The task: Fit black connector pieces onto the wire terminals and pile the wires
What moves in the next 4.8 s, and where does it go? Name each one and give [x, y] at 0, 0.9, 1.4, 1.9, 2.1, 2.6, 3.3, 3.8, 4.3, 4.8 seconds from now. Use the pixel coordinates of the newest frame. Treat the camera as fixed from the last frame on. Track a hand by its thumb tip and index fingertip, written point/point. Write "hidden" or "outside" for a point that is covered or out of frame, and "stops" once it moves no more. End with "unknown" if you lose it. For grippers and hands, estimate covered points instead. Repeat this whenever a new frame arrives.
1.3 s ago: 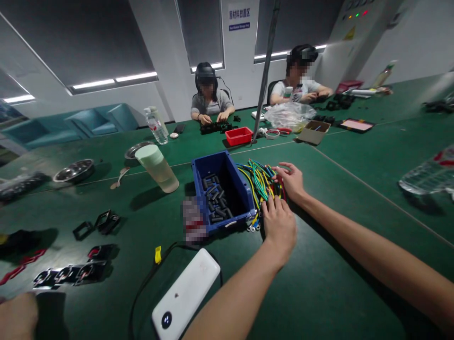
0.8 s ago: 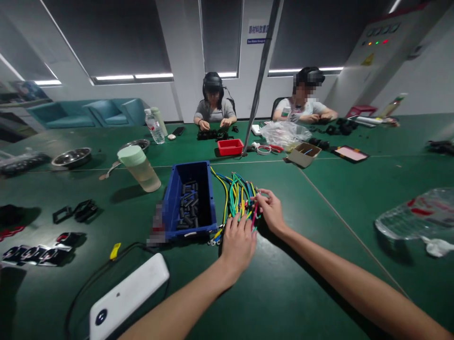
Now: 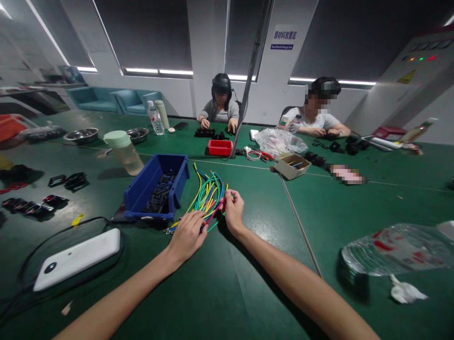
red wire: [219, 207] [213, 209] [219, 232] [215, 234] [213, 232] [224, 228] [229, 229] [227, 231] stops
black connector sleeve: hidden hidden hidden hidden hidden [158, 195] [176, 234] [181, 230] stops
left hand: [204, 227]/[207, 226] [195, 228]/[201, 225] [150, 203]/[159, 195] [162, 205]/[161, 206] [163, 204]/[161, 205] [159, 200]/[158, 192] [181, 238]/[183, 234] [184, 237]/[187, 228] stops
right hand: [229, 191]/[226, 195] [210, 205]/[213, 212] [216, 229]/[218, 230] [211, 231]/[214, 232] [209, 230]/[212, 231] [222, 225]/[222, 226] [226, 226]/[227, 228] [230, 228]/[231, 228] [241, 227]/[230, 230] [232, 228]/[239, 226]

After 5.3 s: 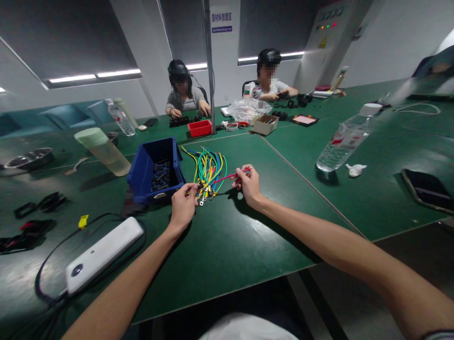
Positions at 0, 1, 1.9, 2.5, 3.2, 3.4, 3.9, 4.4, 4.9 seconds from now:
black connector sleeve: [194, 188] [194, 189] [196, 189] [197, 189] [201, 189] [202, 189] [205, 189] [206, 190] [208, 191]
left hand: [198, 187]/[200, 188] [199, 187]/[199, 188] [202, 189]/[202, 186] [203, 189]/[203, 187] [206, 194]/[207, 186] [207, 195]/[208, 186] [210, 195]/[208, 186] [211, 195]/[211, 186] [212, 196]/[212, 186]

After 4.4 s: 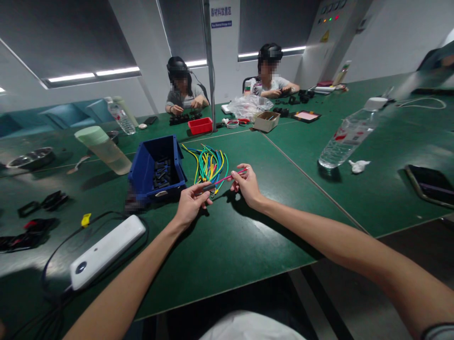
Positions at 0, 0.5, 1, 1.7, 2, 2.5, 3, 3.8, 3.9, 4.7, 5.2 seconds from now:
black connector sleeve: [208, 187] [210, 188] [211, 189] [212, 189] [212, 189] [213, 190] [213, 190] [214, 189] [214, 190] [214, 188] [216, 192]
left hand: [212, 193]/[213, 184] [214, 193]/[214, 184] [215, 194]/[214, 185] [216, 195]/[215, 185] [216, 195]/[216, 185] [213, 195]/[215, 185] [214, 195]/[216, 186] [215, 194]/[217, 184] [215, 194]/[217, 185] [214, 192]/[216, 186] [218, 198]/[217, 193]
right hand: [233, 172]/[238, 168] [233, 172]/[238, 169] [232, 172]/[238, 169] [231, 173]/[238, 172] [231, 173]/[238, 172] [230, 173]/[238, 173] [230, 173]/[238, 173] [230, 174]/[237, 173] [230, 174]/[237, 173] [227, 175]/[229, 171] [218, 190]/[217, 183]

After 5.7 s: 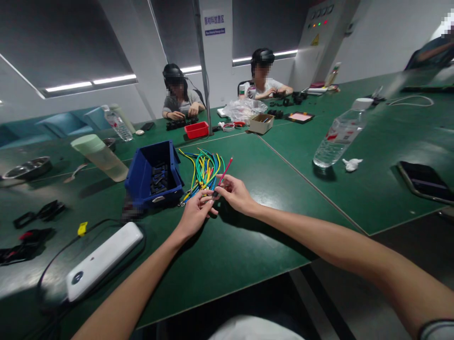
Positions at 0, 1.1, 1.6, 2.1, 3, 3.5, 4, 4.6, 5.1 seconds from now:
red wire: [223, 176] [222, 171] [243, 149] [255, 149] [257, 150] [253, 153] stops
black connector sleeve: [215, 195] [218, 190] [234, 165] [246, 162] [257, 161] [257, 159] hidden hidden hidden
left hand: [216, 201]/[215, 195] [205, 198]/[208, 195] [205, 199]/[209, 189] [206, 200]/[207, 185] [205, 199]/[202, 183] stops
right hand: [216, 189]/[214, 177] [219, 187]/[214, 171] [237, 161]/[237, 149] [249, 157]/[254, 147] [258, 158]/[257, 154] [258, 161]/[255, 159] [258, 159]/[254, 156] [257, 156]/[257, 155] [257, 155]/[258, 155]

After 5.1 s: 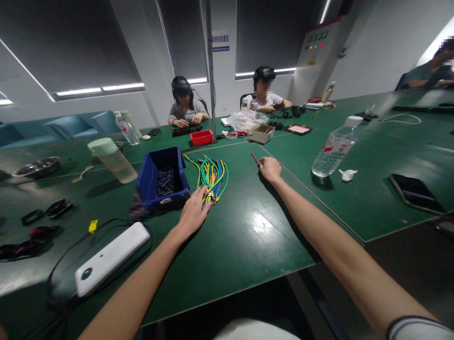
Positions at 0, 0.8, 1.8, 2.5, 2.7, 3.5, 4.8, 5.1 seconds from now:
yellow-green wire: hidden hidden hidden [193, 185] [194, 185] [209, 188] [228, 163] [228, 162]
left hand: [210, 202]/[208, 187] [209, 199]/[206, 185] [205, 195]/[206, 192] [197, 195]/[198, 190] [198, 195]/[198, 192] [208, 201]/[213, 196] [172, 190]/[173, 186] [171, 191]/[172, 189]
right hand: [259, 163]/[260, 163] [258, 159]/[259, 159] [224, 181]/[224, 177] [220, 190]/[219, 182] [219, 191]/[218, 182] [214, 188]/[209, 189] [223, 176]/[221, 175] [223, 176]/[220, 175]

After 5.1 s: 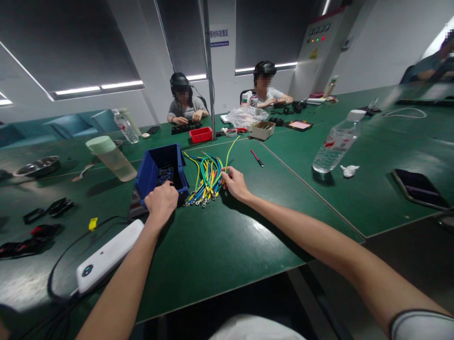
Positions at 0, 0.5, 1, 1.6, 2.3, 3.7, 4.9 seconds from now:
black connector sleeve: hidden hidden hidden [169, 183] [183, 187] [208, 194] [204, 195]
left hand: [170, 189]/[172, 186] [170, 190]/[168, 195] [171, 188]/[171, 188] [175, 181]/[169, 179] [188, 185]/[187, 181] [212, 197]/[210, 194] [207, 196]/[207, 193]
right hand: [222, 173]/[220, 172] [222, 173]/[220, 172] [222, 174]/[220, 173] [221, 174]/[220, 173] [221, 174]/[219, 174] [219, 176]/[217, 176] [217, 180]/[220, 179]

